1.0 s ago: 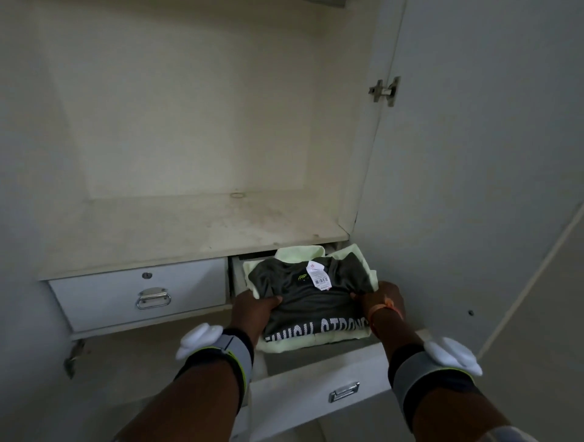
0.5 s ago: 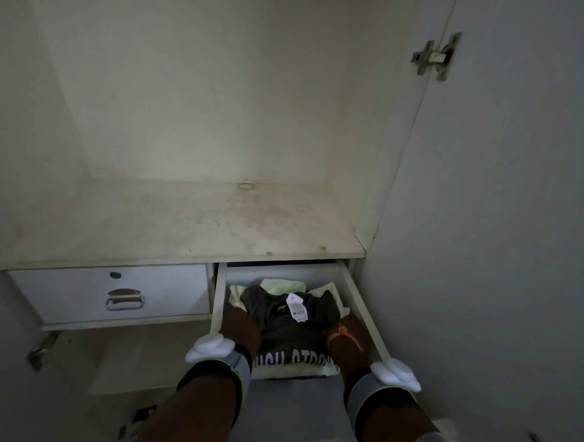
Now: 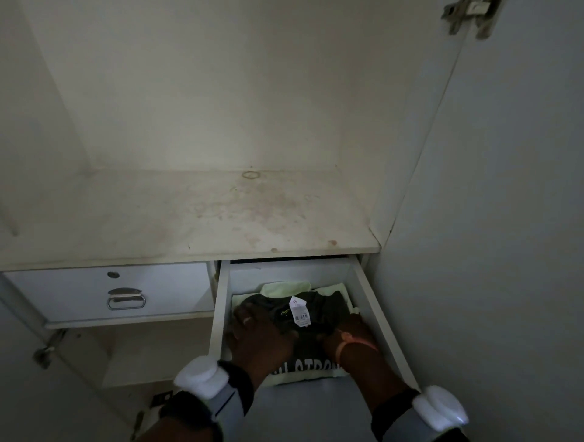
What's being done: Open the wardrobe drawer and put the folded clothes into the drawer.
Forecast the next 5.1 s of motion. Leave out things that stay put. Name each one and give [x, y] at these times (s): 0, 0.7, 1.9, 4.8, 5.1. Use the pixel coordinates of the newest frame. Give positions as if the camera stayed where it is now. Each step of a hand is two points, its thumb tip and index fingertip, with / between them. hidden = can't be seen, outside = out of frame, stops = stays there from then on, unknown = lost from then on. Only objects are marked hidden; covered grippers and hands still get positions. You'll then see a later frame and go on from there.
white drawer with metal handle: [306, 392] [310, 415] [290, 279] [262, 342] [262, 342]
white wardrobe door with brown stripe: [32, 396] [32, 396] [32, 396] hidden [21, 155]
white wardrobe door with brown stripe: [497, 219] [497, 219] [497, 219] hidden [346, 126]
left hand: [299, 330]/[258, 302] outside/[291, 412] [265, 336]/[253, 293] unknown
right hand: [311, 336]/[339, 328] outside/[292, 402] [274, 327]/[291, 284] unknown

